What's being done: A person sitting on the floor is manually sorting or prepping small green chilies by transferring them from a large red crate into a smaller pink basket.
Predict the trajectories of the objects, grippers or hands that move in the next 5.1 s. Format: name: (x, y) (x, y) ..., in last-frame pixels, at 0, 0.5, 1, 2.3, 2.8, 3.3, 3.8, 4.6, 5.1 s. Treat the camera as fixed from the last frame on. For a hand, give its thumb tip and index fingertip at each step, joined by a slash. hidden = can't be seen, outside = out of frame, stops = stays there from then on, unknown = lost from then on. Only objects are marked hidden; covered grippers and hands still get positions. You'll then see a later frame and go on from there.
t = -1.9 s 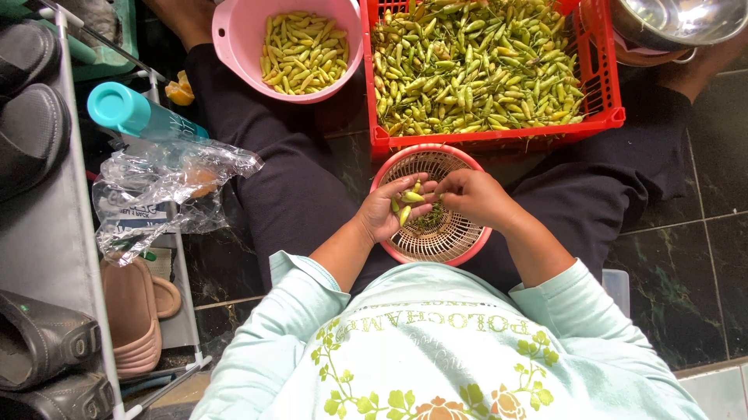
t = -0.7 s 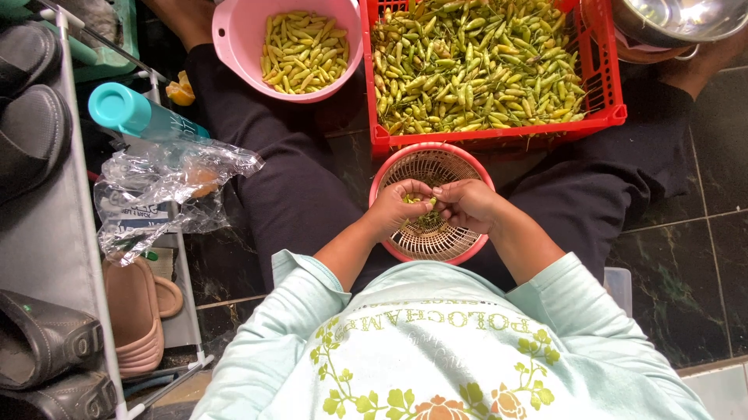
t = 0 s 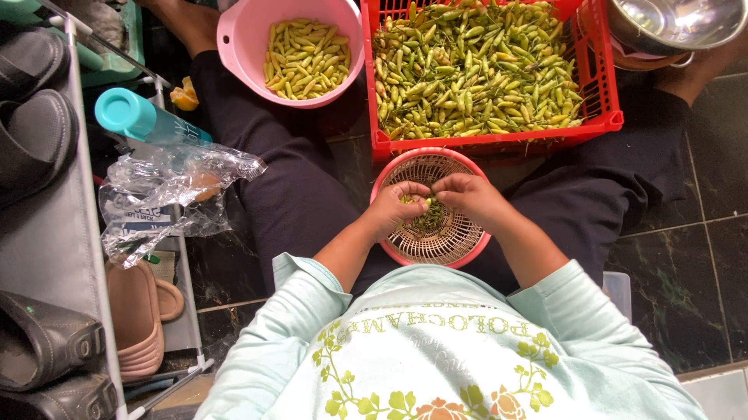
handful of green chilies: (413, 201) (415, 200) (414, 201) (405, 217) (402, 205) (411, 198) (408, 203) (408, 191) (410, 201)
left hand: (427, 210)/(426, 192) (427, 214)/(428, 193) (430, 205)/(426, 197) (421, 191)/(420, 195) (406, 182)/(417, 175) (413, 180)/(419, 183) (414, 179)/(412, 192) (420, 189)/(419, 184) (413, 183)/(414, 189)
right hand: (438, 198)/(434, 191) (436, 187)/(436, 185) (430, 195)/(428, 191) (427, 195)/(429, 191) (413, 215)/(406, 214) (423, 202)/(417, 191) (419, 206)/(420, 207) (422, 206)/(424, 202) (427, 207)/(424, 211)

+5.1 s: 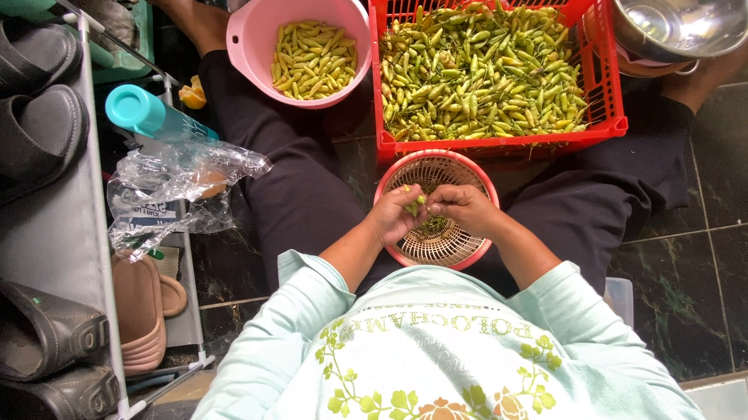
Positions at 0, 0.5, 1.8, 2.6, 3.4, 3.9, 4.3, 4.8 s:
small green chili: hidden hidden hidden (432, 149) (420, 209) stops
left hand: (417, 184)/(418, 190) (400, 173)/(427, 182) (332, 47)/(322, 25) (426, 172)/(429, 161) (431, 224)/(423, 216) (418, 193)/(418, 192) stops
right hand: (431, 208)/(428, 212) (407, 208)/(412, 203) (447, 168)/(443, 168) (429, 160)/(432, 145) (428, 213)/(429, 211) (435, 210)/(430, 198) (418, 208)/(421, 213) (421, 208)/(431, 217)

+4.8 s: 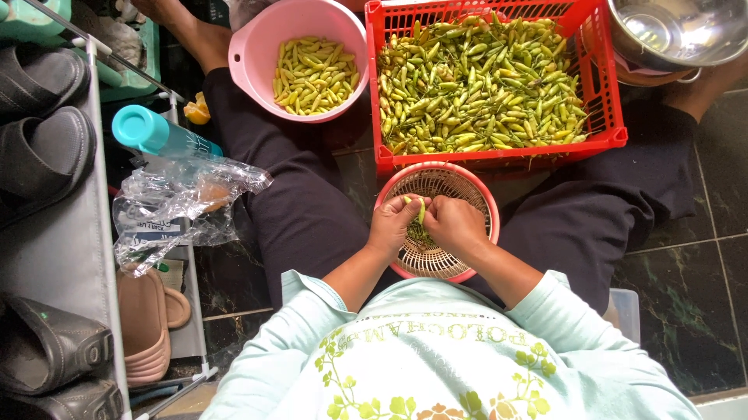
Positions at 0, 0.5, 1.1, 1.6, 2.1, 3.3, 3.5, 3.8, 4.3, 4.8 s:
small green chili: (421, 211) (410, 198) (400, 216) (403, 221) hidden hidden hidden hidden hidden hidden
small green chili: hidden hidden hidden (428, 165) (422, 212) (434, 215) (433, 214) (418, 215) hidden hidden
left hand: (422, 198)/(423, 194) (402, 186)/(407, 186) (407, 191)/(415, 194) (416, 193)/(416, 188) (429, 212)/(429, 206) (432, 222)/(428, 217) (430, 219)/(428, 218) (417, 211)/(424, 202) (413, 200)/(418, 194) (411, 189)/(414, 186)
right hand: (425, 215)/(435, 224) (440, 216)/(451, 219) (437, 101)/(435, 96) (429, 179)/(432, 170) (436, 221)/(435, 220) (439, 208)/(443, 212) (442, 212)/(446, 211) (434, 160)/(433, 161) (411, 141)/(413, 137) (428, 198)/(428, 197)

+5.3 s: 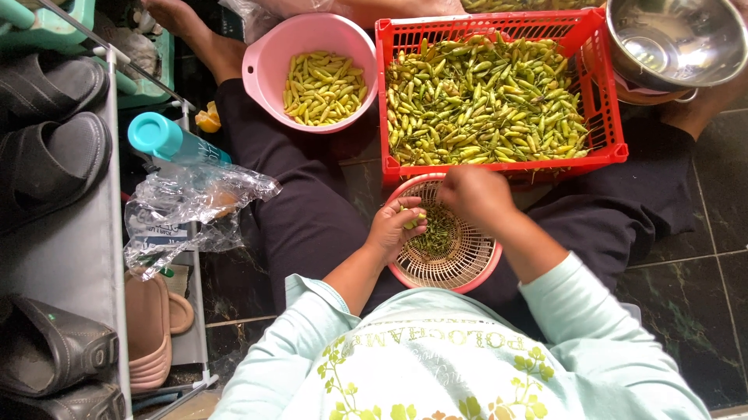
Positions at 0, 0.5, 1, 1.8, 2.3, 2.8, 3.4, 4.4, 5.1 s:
left hand: (418, 209)/(417, 201) (414, 206)/(421, 199) (409, 203)/(421, 196) (419, 217)/(421, 205) (424, 219)/(420, 204) (424, 218)/(420, 205) (426, 222)/(425, 211) (426, 216)/(426, 213) (425, 215)/(423, 217)
right hand: (446, 196)/(450, 191) (452, 142)/(456, 132) (456, 145)/(466, 151) (429, 207)/(426, 201) (424, 217)/(428, 202) (431, 218)/(434, 206) (435, 213)/(434, 214) (436, 218)/(425, 206) (432, 222)/(429, 218)

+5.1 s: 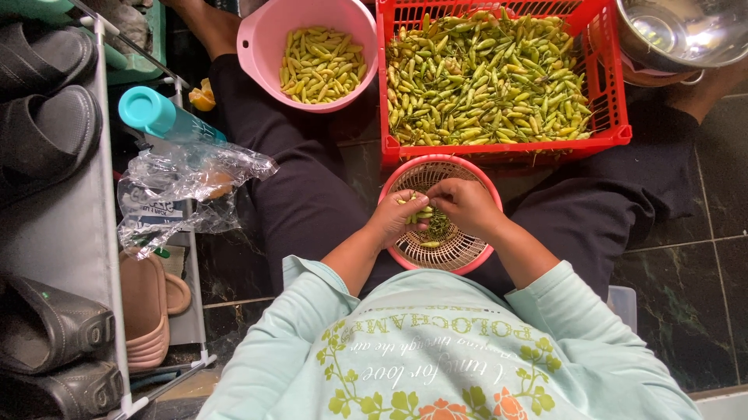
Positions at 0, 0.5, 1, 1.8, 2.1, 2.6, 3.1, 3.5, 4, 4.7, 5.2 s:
handful of green chilies: (417, 211) (416, 216) (417, 221) (408, 208) (408, 209) (396, 202) (397, 196) (397, 196) hidden hidden hidden
small green chili: (430, 244) (430, 244) (430, 244) (430, 244) (430, 244) (430, 244) (430, 244) (430, 244) (430, 244) (427, 209) (395, 189)
left hand: (426, 198)/(424, 200) (425, 198)/(423, 201) (429, 205)/(427, 205) (404, 188)/(410, 190) (403, 189)/(410, 190) (397, 186)/(398, 177) (386, 171)/(404, 169) (386, 171)/(404, 165) (262, 40)/(253, 44) (431, 217)/(420, 210) (390, 180)/(396, 177)
right hand: (433, 205)/(430, 201) (430, 202)/(435, 202) (456, 179)/(468, 180) (424, 217)/(437, 214) (429, 223)/(433, 216) (415, 242)/(417, 236) (443, 186)/(443, 183) (447, 231)/(448, 232) (441, 235)/(438, 234) (433, 213)/(428, 210) (419, 199)/(420, 198)

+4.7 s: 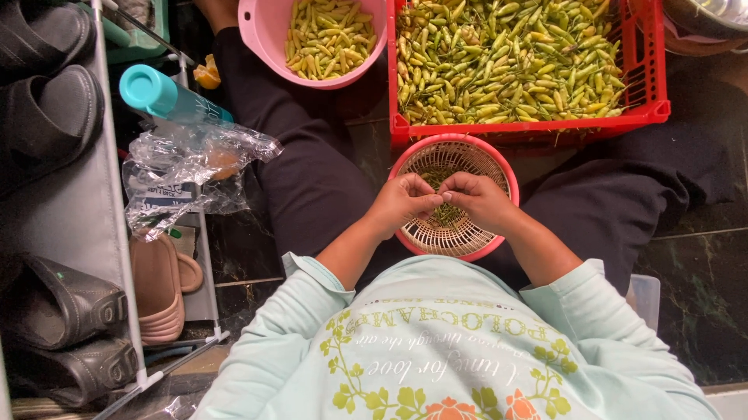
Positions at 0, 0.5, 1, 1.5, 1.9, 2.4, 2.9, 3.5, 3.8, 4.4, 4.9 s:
small green chili: (436, 195) (401, 173) (412, 184) hidden hidden hidden hidden hidden hidden hidden hidden
small green chili: hidden hidden hidden hidden hidden hidden (438, 195) (428, 193) (435, 194) (417, 189) (414, 188)
left hand: (440, 202)/(429, 193) (398, 161)/(405, 158) (431, 182)/(423, 179) (430, 180)/(429, 185) (430, 181)/(427, 177) (429, 177)/(431, 175) (436, 183)/(436, 180) (442, 197)/(436, 191) (441, 196)/(442, 191) (415, 167)/(422, 175) (420, 168)/(423, 169)
right hand: (442, 197)/(438, 194) (430, 182)/(430, 180) (434, 180)/(431, 173) (442, 190)/(442, 193) (494, 121)/(493, 116) (518, 51)/(521, 52) (441, 178)/(441, 179) (442, 185)/(443, 183) (449, 180)/(452, 184) (507, 90)/(504, 83) (495, 82)/(497, 77)

